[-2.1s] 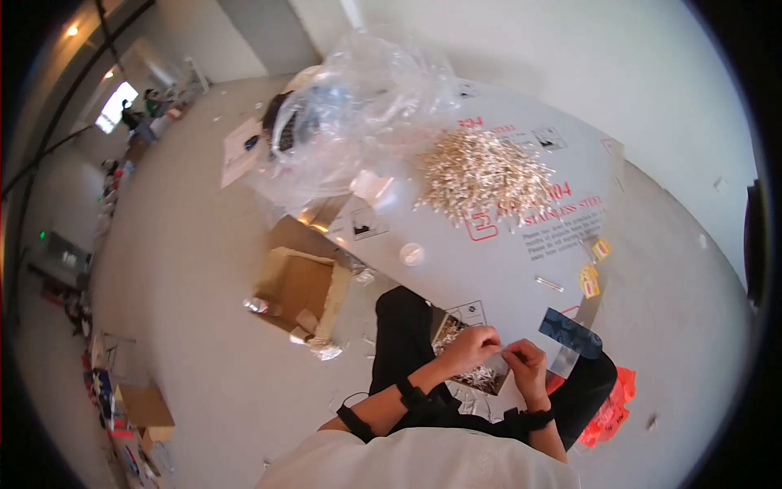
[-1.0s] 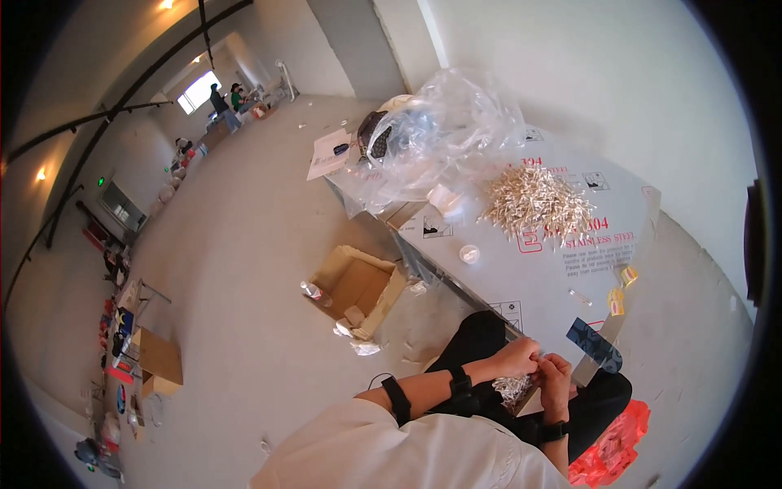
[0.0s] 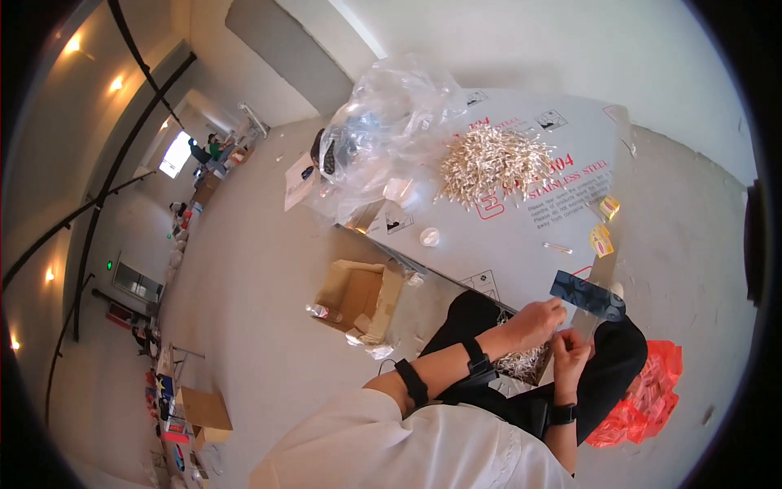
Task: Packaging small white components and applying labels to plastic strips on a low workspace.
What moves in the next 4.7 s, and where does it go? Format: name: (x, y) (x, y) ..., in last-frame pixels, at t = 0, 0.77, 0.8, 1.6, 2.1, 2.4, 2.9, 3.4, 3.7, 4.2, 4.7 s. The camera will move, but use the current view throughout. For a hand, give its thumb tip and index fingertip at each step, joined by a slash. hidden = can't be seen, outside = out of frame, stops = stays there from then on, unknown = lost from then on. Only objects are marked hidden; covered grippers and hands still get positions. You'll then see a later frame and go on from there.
small clear plastic bag: (565, 328) (640, 313) (640, 315) (634, 313) (616, 311) (608, 303) stops
small bunch of cotton swabs: hidden hidden hidden hidden hidden hidden hidden hidden (501, 179) (528, 223) (536, 232)
left hand: (553, 326)/(556, 322) (628, 296)/(630, 293) (627, 296)/(629, 293) (618, 294)/(624, 293) (602, 293)/(602, 291) (592, 288)/(590, 285) (527, 260)/(527, 255) (503, 209)/(492, 195) (509, 188)/(493, 181) (516, 237)/(518, 233) (535, 196)/(530, 183)
right hand: (553, 336)/(555, 345) (622, 315)/(618, 316) (621, 314)/(617, 315) (616, 315)/(611, 316) (590, 308)/(589, 316) (582, 307)/(583, 321) (576, 314)/(582, 318) (547, 268)/(551, 265) (544, 273)/(547, 270) stops

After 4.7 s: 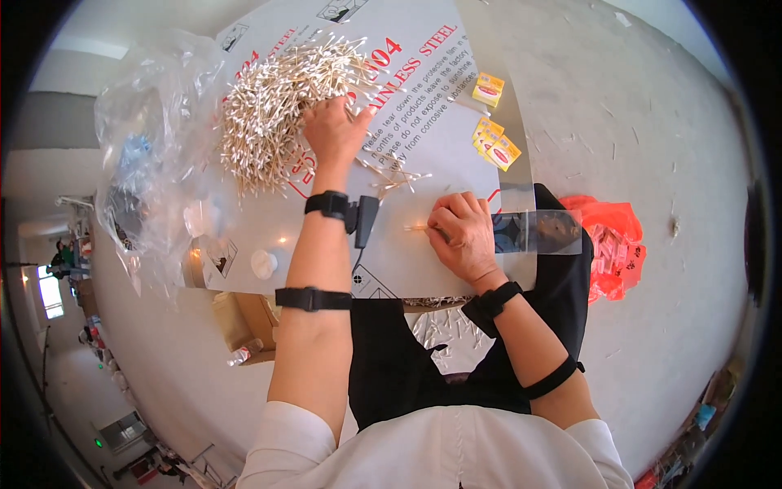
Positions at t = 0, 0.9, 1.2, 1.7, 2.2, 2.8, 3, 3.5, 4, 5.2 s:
small bunch of cotton swabs: (391, 174) (394, 171) (392, 167) (403, 180) (399, 179) (418, 190) (416, 190) (408, 172) (402, 186) (409, 196)
left hand: (364, 116)/(348, 102) (370, 175)/(368, 158) (358, 152)/(358, 136) (382, 198)/(382, 187) (378, 153)/(376, 137) (411, 195)/(405, 171) (440, 221)/(410, 176) (436, 197)/(405, 151) (424, 211)/(395, 170) (370, 202)/(357, 186)
right hand: (436, 231)/(438, 227) (432, 230)/(435, 227) (431, 230)/(434, 228) (431, 232)/(433, 232) (431, 233)/(433, 232) (436, 230)/(438, 230) (454, 227)/(459, 225) (456, 173)/(448, 152) (459, 172)/(459, 167) (461, 219)/(470, 199)

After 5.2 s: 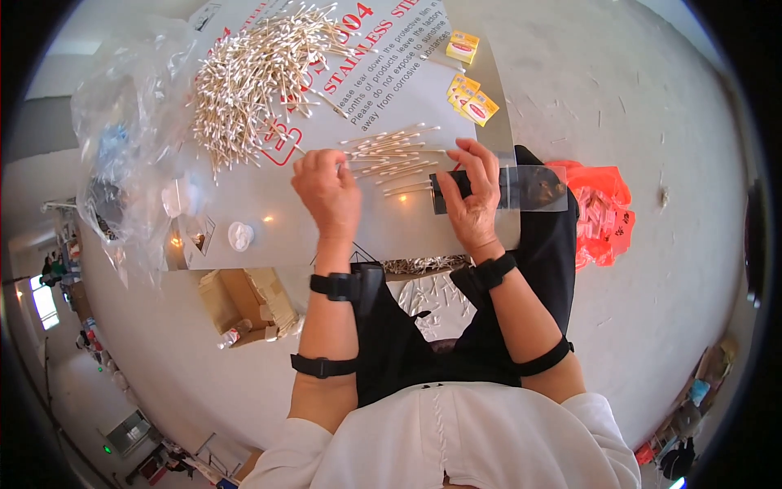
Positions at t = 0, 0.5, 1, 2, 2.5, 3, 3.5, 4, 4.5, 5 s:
small bunch of cotton swabs: (391, 155) (391, 155) (391, 155) (392, 154) (394, 156) (394, 156) (394, 160) (391, 168) (394, 174) (388, 176)
left hand: (351, 163)/(338, 148) (330, 158)/(325, 159) (341, 205)/(344, 201) (369, 186)/(368, 184) (355, 171)/(357, 162) (352, 157)/(354, 154) (339, 135)/(330, 114) (362, 165)/(359, 151) (373, 151)/(376, 144) (345, 201)/(341, 192)
right hand: (445, 178)/(452, 156) (432, 189)/(437, 178) (444, 178)/(447, 169) (433, 193)/(431, 190) (433, 194)/(433, 186) (432, 193)/(433, 182) (446, 174)/(451, 151) (418, 155)/(410, 139) (417, 161)/(410, 152) (412, 160)/(408, 152)

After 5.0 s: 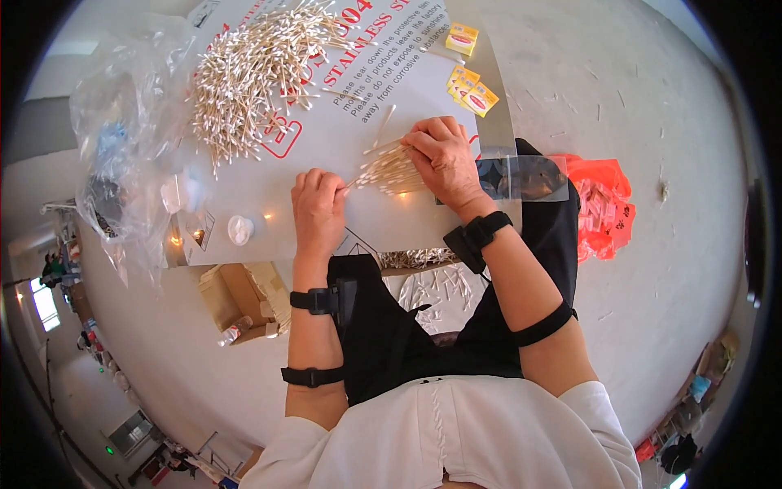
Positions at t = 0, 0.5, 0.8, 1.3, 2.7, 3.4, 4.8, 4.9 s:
small bunch of cotton swabs: (389, 167) (384, 168) (385, 167) (387, 166) (386, 168) (384, 167) (405, 165) (404, 165)
left hand: (345, 193)/(341, 185) (321, 182)/(317, 179) (346, 188)/(342, 186) (341, 132)/(339, 129) (345, 181)/(343, 167) (338, 149)/(337, 145) (364, 132)/(353, 108) (358, 135)/(348, 109)
right hand: (412, 151)/(408, 144) (407, 159)/(406, 147) (405, 165)/(404, 155) (407, 163)/(406, 155) (407, 163)/(404, 135) (401, 165)/(397, 134) (421, 121)/(418, 101) (424, 122)/(420, 102)

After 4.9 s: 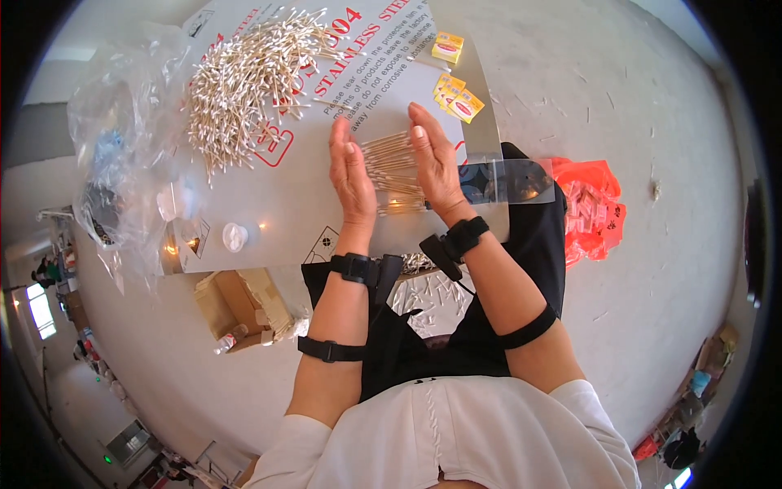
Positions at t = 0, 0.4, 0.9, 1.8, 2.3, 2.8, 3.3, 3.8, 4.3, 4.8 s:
left hand: (349, 143)/(339, 118) (430, 223)/(400, 169) (415, 186)/(383, 141) (389, 187)/(356, 155) (357, 182)/(334, 158) (345, 182)/(332, 158) (358, 181)/(353, 168) (359, 187)/(352, 169) unknown
right hand: (412, 130)/(409, 110) (463, 148)/(450, 134) (450, 155)/(443, 143) (411, 146)/(414, 148) (409, 130)/(413, 128) (441, 259)/(441, 257) (424, 233)/(418, 224) (435, 212)/(433, 199) (443, 151)/(439, 130) (436, 135)/(429, 115)

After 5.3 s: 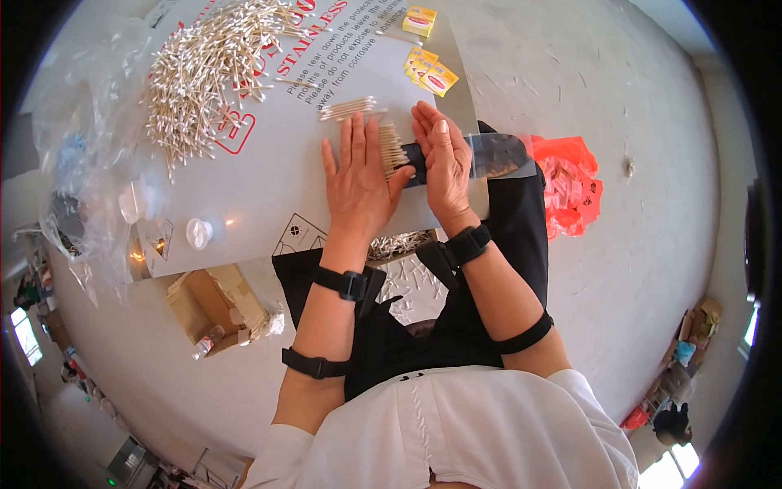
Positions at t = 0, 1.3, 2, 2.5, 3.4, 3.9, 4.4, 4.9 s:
left hand: (405, 170)/(370, 121) (414, 202)/(380, 150) (331, 130)/(319, 102) (301, 142)/(296, 113) (361, 206)/(357, 184) (375, 203)/(361, 168) (408, 203)/(376, 150) (407, 203)/(377, 152)
right hand: (443, 120)/(423, 106) (441, 139)/(422, 120) (410, 114)/(402, 93) (430, 113)/(419, 97) (421, 207)/(413, 192) (422, 187)/(420, 174) (415, 171)/(413, 164) (413, 167)/(410, 160)

